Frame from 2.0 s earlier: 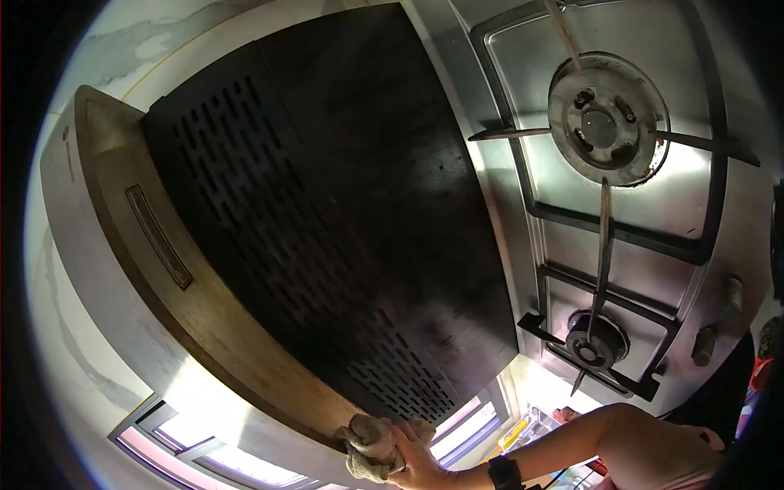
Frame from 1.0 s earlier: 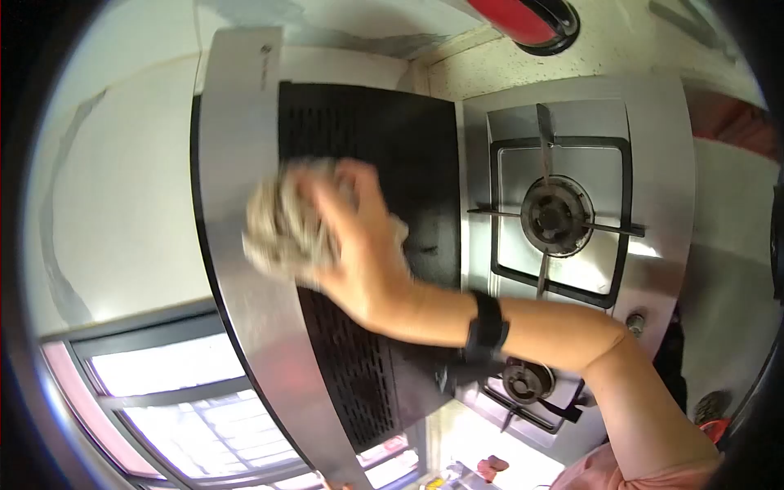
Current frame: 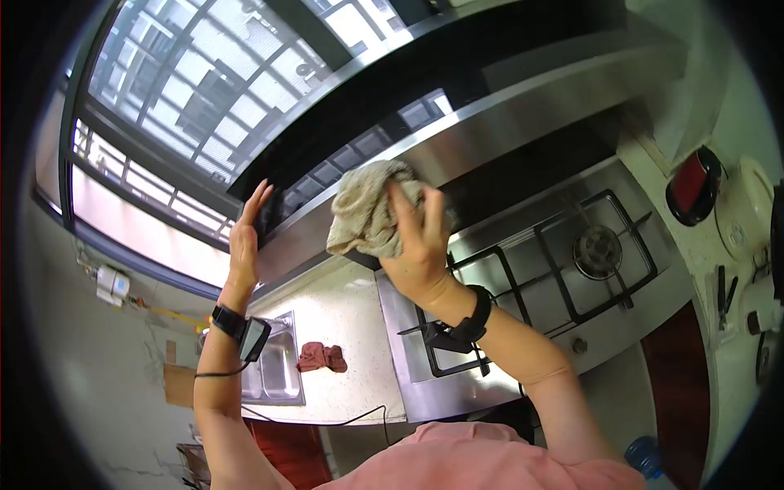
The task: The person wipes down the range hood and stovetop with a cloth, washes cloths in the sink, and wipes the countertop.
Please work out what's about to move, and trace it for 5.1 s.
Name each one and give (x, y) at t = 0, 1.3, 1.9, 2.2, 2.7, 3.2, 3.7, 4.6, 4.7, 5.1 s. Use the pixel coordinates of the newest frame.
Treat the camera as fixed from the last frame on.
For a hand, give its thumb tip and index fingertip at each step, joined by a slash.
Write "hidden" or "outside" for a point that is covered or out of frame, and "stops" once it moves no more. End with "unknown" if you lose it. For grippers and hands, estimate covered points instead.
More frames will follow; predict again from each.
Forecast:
light gray cleaning cloth: (371, 208) (245, 272) (259, 192) (279, 215) (297, 260) (238, 188) (237, 239) (300, 243) (309, 249) (355, 271)
left hand: (245, 225)/(264, 183) (237, 277)/(241, 260) (263, 195)/(254, 193) (280, 218)/(281, 214) (291, 257)/(290, 247) (233, 195)/(241, 186) (221, 227)/(235, 223) (302, 244)/(297, 236) (310, 249)/(305, 241) (351, 273)/(352, 267)
right hand: (374, 230)/(390, 182) (268, 276)/(240, 242) (274, 268)/(248, 238) (265, 274)/(252, 236) (262, 275)/(251, 235) (267, 271)/(251, 236) (268, 270)/(247, 238) (265, 270)/(255, 232) stops

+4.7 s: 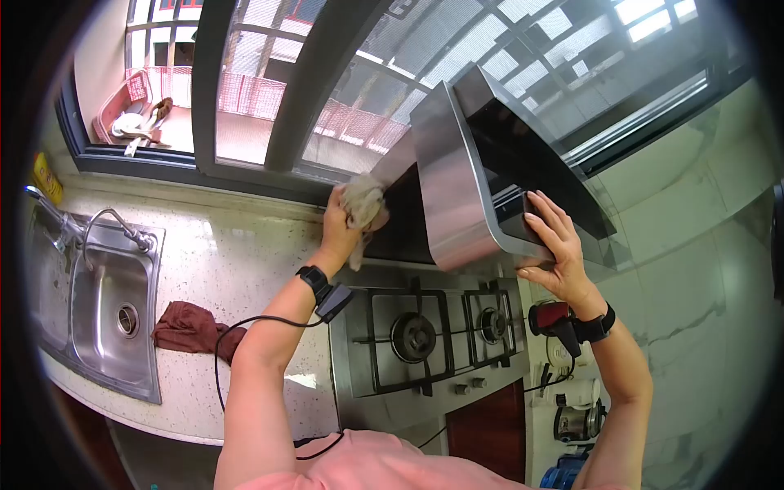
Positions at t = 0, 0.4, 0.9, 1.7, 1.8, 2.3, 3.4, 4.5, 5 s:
light gray cleaning cloth: (364, 206) (325, 245) (382, 214) (315, 248) (312, 251) (340, 345) (385, 404) (328, 430) (291, 440)
left hand: (368, 207)/(367, 192) (322, 246)/(319, 235) (391, 223)/(388, 206) (314, 250)/(311, 223) (329, 265)/(322, 239) (339, 349)/(340, 334) (380, 422)/(387, 411) (327, 451)/(327, 436) (298, 452)/(287, 429)
right hand: (518, 272)/(526, 215) (517, 276)/(526, 213) (515, 270)/(525, 211) (521, 270)/(531, 211) (521, 275)/(532, 215) (527, 283)/(543, 231) (516, 377)/(509, 380) (437, 410)/(430, 413) (286, 462)/(288, 422)

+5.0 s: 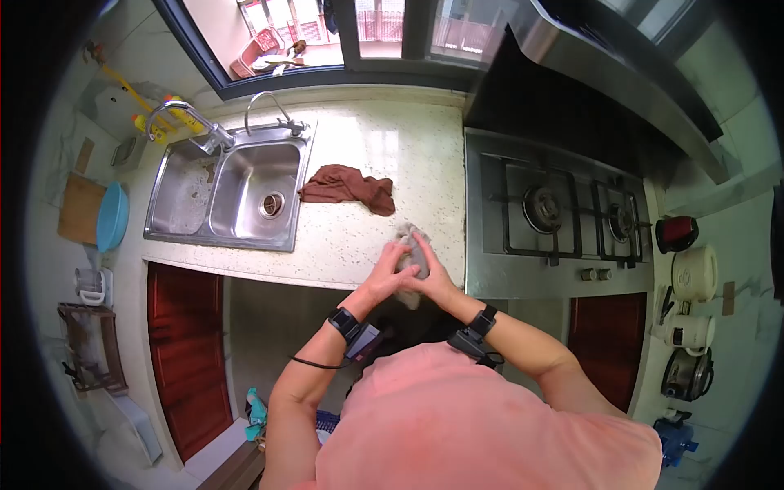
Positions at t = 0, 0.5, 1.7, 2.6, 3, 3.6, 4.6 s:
light gray cleaning cloth: (413, 256) (419, 209) (286, 227) (251, 204) (307, 99) (257, 103) (210, 126)
reddish-brown cloth: (349, 189) (347, 187) (165, 258) (184, 230) (192, 228) (176, 224) (176, 222)
left hand: (417, 271)/(412, 250) (363, 208)/(360, 177) (152, 266)/(145, 261) (170, 227)/(167, 222) (178, 225)/(175, 219) (164, 224)/(162, 218) (165, 224)/(167, 218)
right hand: (401, 277)/(415, 235) (413, 238)/(429, 197) (279, 258)/(277, 241) (245, 203)/(257, 188) (305, 77)/(316, 86) (253, 79)/(263, 91) (214, 128)/(218, 122)

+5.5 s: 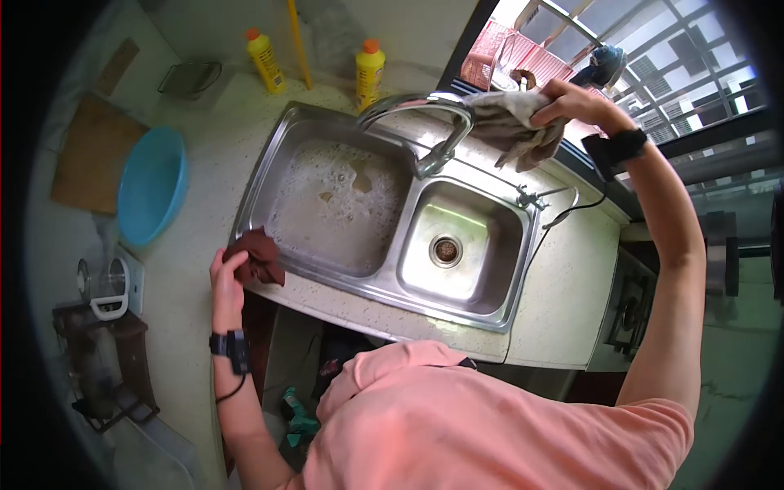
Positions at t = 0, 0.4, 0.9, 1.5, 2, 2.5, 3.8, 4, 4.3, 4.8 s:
light gray cleaning cloth: (514, 125) (541, 143) (634, 132) (487, 191) (354, 237) (340, 209) (355, 223) (347, 225) (334, 212) (341, 217)
reddish-brown cloth: (258, 257) (225, 208) (224, 197) stops
left hand: (243, 253)/(238, 244) (206, 209)/(208, 203) (224, 227)/(216, 214) (233, 237)/(231, 226) (232, 244)/(232, 237) (279, 225)/(279, 208) (358, 205)/(360, 214) (350, 201)/(347, 209) (319, 197)/(311, 191) (334, 238)/(328, 223)
right hand: (538, 123)/(540, 117) (587, 134)/(579, 132) (665, 121)/(660, 118) (511, 182)/(506, 185) (361, 213)/(360, 225) (343, 237)/(345, 207) (365, 205)/(348, 209) (356, 210)/(345, 214) (351, 221)/(360, 206) (346, 227)/(356, 216)

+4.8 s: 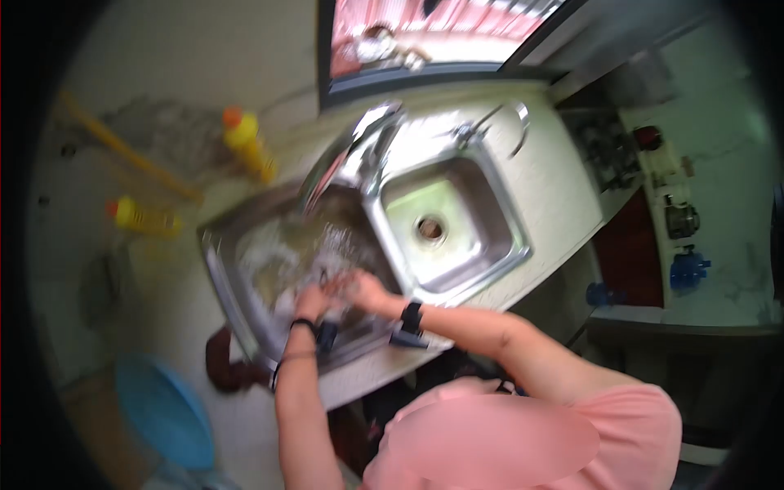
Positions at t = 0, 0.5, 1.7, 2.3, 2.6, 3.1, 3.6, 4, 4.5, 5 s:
light gray cleaning cloth: (331, 285) (334, 303) (325, 320) (326, 303) (326, 306) (304, 325) (302, 330) (281, 321) (356, 313) (342, 314)
left hand: (341, 307)/(321, 298) (320, 308)/(324, 290) (319, 300)/(312, 298) (327, 298)/(312, 281) (306, 315)/(301, 298) (332, 343)/(328, 320) (325, 370)/(315, 357) (320, 322)/(303, 296) (326, 325)/(329, 277) (277, 339)/(312, 311)
right hand: (346, 292)/(343, 275) (336, 261)/(315, 287) (313, 342)/(313, 330) (328, 333)/(342, 303) (345, 306)/(345, 291) (320, 365)/(330, 304) (280, 388)/(293, 283) (285, 366)/(286, 262) (400, 262)/(369, 264) (371, 272)/(340, 283)

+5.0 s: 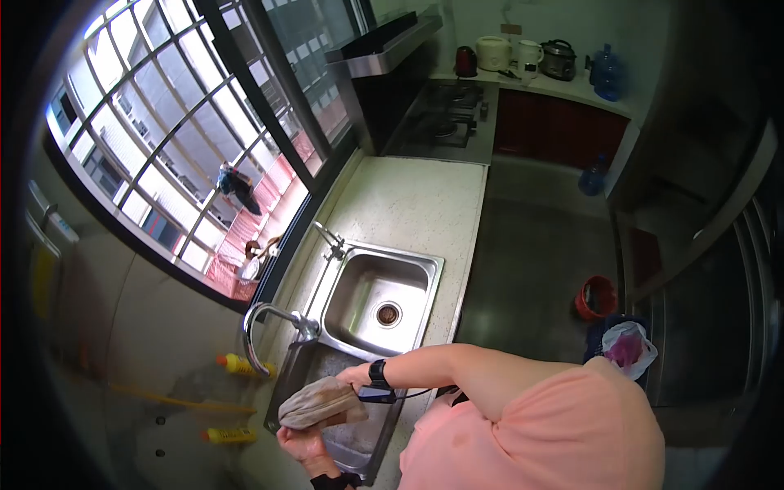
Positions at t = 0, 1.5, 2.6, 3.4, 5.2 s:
light gray cleaning cloth: (320, 403) (323, 410) (328, 420) (345, 418) (577, 307)
left hand: (281, 426)/(287, 406) (309, 406)/(315, 398) (339, 424)/(315, 405) (360, 425)/(354, 420) (557, 326)/(550, 314)
right hand: (325, 374)/(322, 391) (347, 417)/(332, 405) (352, 433)/(322, 415) (350, 415)/(336, 411) (584, 292)/(572, 297)

